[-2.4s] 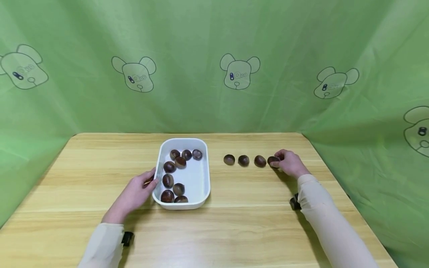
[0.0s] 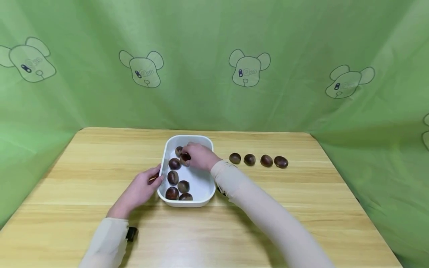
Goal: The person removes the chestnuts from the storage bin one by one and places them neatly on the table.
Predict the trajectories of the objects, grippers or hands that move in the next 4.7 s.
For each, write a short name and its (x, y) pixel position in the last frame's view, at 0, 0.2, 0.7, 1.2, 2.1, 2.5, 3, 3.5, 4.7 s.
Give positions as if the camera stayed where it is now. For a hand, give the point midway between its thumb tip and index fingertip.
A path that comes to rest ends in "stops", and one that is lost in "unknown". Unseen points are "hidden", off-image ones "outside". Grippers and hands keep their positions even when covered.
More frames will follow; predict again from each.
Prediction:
brown chestnut: (185, 159) (184, 159) (185, 159) (186, 157) (195, 147) (212, 143) (229, 149) (236, 159) (235, 171)
right hand: (195, 158) (193, 159) (193, 160) (194, 158) (204, 148) (221, 143) (237, 148) (244, 159) (240, 172)

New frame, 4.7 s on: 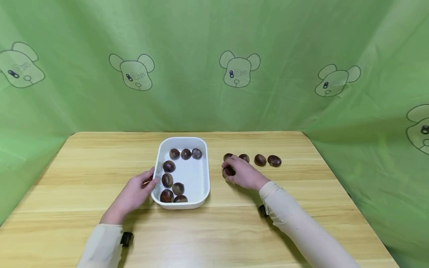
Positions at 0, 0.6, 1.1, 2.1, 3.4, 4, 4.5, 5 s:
brown chestnut: (178, 188) (178, 188) (178, 188) (178, 188) (178, 185) (191, 169) (215, 160) (238, 161)
right hand: (234, 172) (235, 170) (231, 161) (186, 180) (186, 184) (200, 169) (224, 159) (247, 161)

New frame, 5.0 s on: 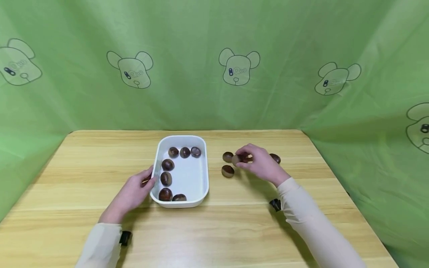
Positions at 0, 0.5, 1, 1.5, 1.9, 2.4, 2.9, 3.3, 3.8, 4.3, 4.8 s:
brown chestnut: (237, 160) (246, 170) (246, 174) stops
right hand: (246, 159) (255, 167) (254, 172) (253, 172) (254, 172) (252, 166) (217, 169) (194, 178) (186, 191) (187, 196) (188, 198)

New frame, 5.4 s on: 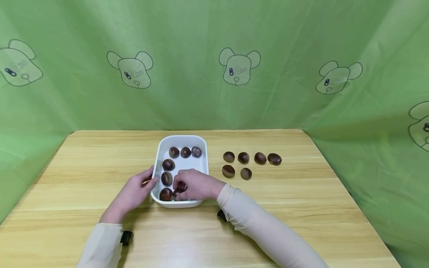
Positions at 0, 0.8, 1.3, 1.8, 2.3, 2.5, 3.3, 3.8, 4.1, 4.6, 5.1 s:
brown chestnut: (180, 194) (189, 172) (206, 166) (226, 163) (246, 163) (256, 165) (262, 174) stops
right hand: (187, 193) (198, 172) (215, 164) (234, 161) (254, 161) (263, 163) (270, 171) (270, 170) (270, 170) (271, 169) (258, 156)

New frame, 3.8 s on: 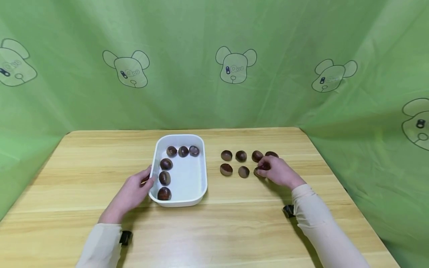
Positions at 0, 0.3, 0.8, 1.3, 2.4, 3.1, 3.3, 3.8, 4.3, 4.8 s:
brown chestnut: (164, 194) (164, 194) (164, 194) (164, 194) (164, 194) (163, 194) (164, 194) (165, 195) (165, 194) (170, 186)
right hand: (267, 168) (267, 168) (268, 167) (256, 154) (176, 188) (172, 192) (173, 191) (174, 194) (175, 194) (180, 184)

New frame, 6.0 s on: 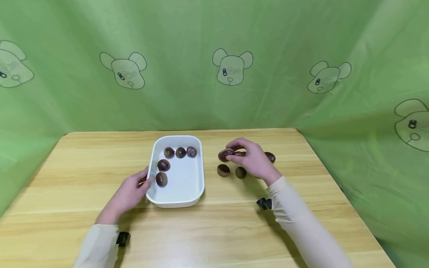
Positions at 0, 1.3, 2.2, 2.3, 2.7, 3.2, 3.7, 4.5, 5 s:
brown chestnut: (227, 155) (274, 170) stops
right hand: (236, 153) (282, 166) (282, 169) (282, 169) (283, 169) (269, 151) (205, 161) (174, 174) (171, 178)

